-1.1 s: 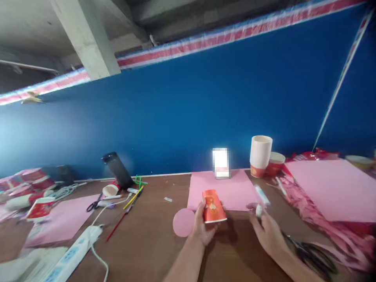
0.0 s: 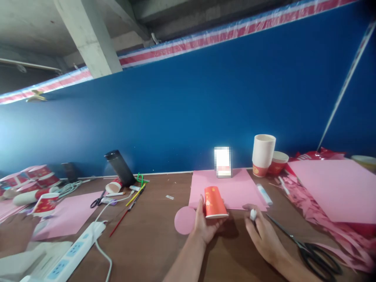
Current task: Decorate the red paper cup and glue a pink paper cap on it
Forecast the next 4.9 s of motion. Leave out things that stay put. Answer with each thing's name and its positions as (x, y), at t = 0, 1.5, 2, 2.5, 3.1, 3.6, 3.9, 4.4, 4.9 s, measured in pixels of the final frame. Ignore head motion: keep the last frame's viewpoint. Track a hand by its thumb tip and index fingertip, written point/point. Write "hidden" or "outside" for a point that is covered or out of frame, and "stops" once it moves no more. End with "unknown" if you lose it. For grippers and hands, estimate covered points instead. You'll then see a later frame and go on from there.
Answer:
white marker pen: (253, 214) (241, 203) (247, 211) (248, 213) (249, 225) (251, 221) (250, 219) (250, 220) (249, 228)
left hand: (203, 195)/(218, 198) (208, 197)/(221, 199) (209, 199)/(219, 199) (208, 198)/(220, 200) (207, 198)/(219, 198) (207, 198)/(219, 197) (209, 198)/(219, 197) stops
right hand: (248, 216)/(244, 209) (247, 218)/(241, 221) (242, 220)/(239, 207) (244, 222)/(240, 211) (245, 235)/(238, 224) (248, 228)/(240, 221) (247, 228)/(239, 220) (244, 230)/(239, 220) (244, 239)/(235, 230)

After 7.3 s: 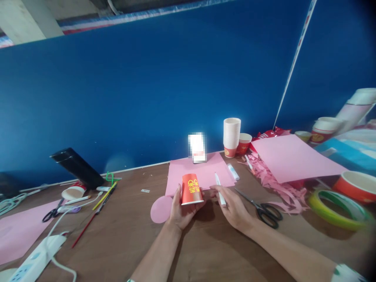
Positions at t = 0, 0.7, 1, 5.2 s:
red paper cup with yellow print: (192, 190) (193, 192) (196, 192) (202, 198)
white marker pen: (220, 190) (228, 195) (227, 197) (225, 196)
left hand: (182, 184)/(197, 185) (183, 185)/(198, 186) (186, 185)/(196, 184) (192, 188)/(203, 190)
right hand: (221, 199)/(210, 187) (226, 196)/(219, 195) (224, 196)/(220, 194) (221, 197)/(216, 194)

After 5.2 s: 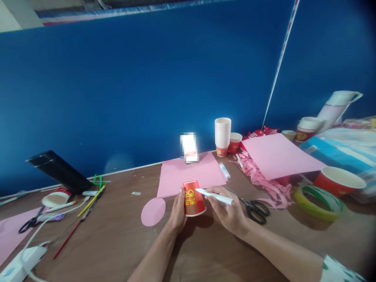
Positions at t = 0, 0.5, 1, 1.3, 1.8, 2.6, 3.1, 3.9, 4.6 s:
red paper cup with yellow print: (193, 198) (193, 198) (192, 198) (187, 197) stops
white marker pen: (214, 196) (214, 196) (217, 189) (212, 185) (209, 181) (211, 185) stops
right hand: (211, 197)/(206, 193) (211, 196)/(206, 195) (211, 195)/(206, 184) (202, 206)/(204, 180) (209, 195)/(201, 189) (209, 195)/(200, 192) (209, 196)/(201, 196) (206, 197)/(200, 199) (206, 198)/(198, 198)

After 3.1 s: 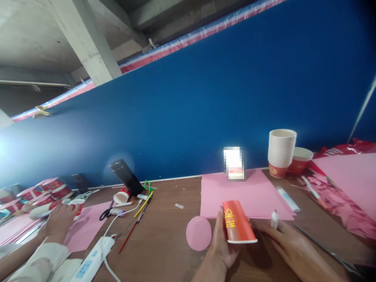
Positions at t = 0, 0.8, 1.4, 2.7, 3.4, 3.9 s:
red paper cup with yellow print: (237, 222) (239, 224) (240, 225) (251, 233) (250, 231) (252, 236)
white marker pen: (274, 220) (276, 220) (278, 220) (292, 250) (287, 242) (292, 251)
left hand: (219, 206)/(241, 214) (222, 209)/(244, 217) (222, 209)/(245, 218) (237, 216)/(251, 221) (237, 216)/(253, 223) (238, 216)/(255, 227)
right hand: (271, 233)/(258, 230) (269, 235)/(258, 234) (270, 237)/(258, 233) (286, 250)/(275, 240) (284, 245)/(276, 238) (286, 248)/(277, 241)

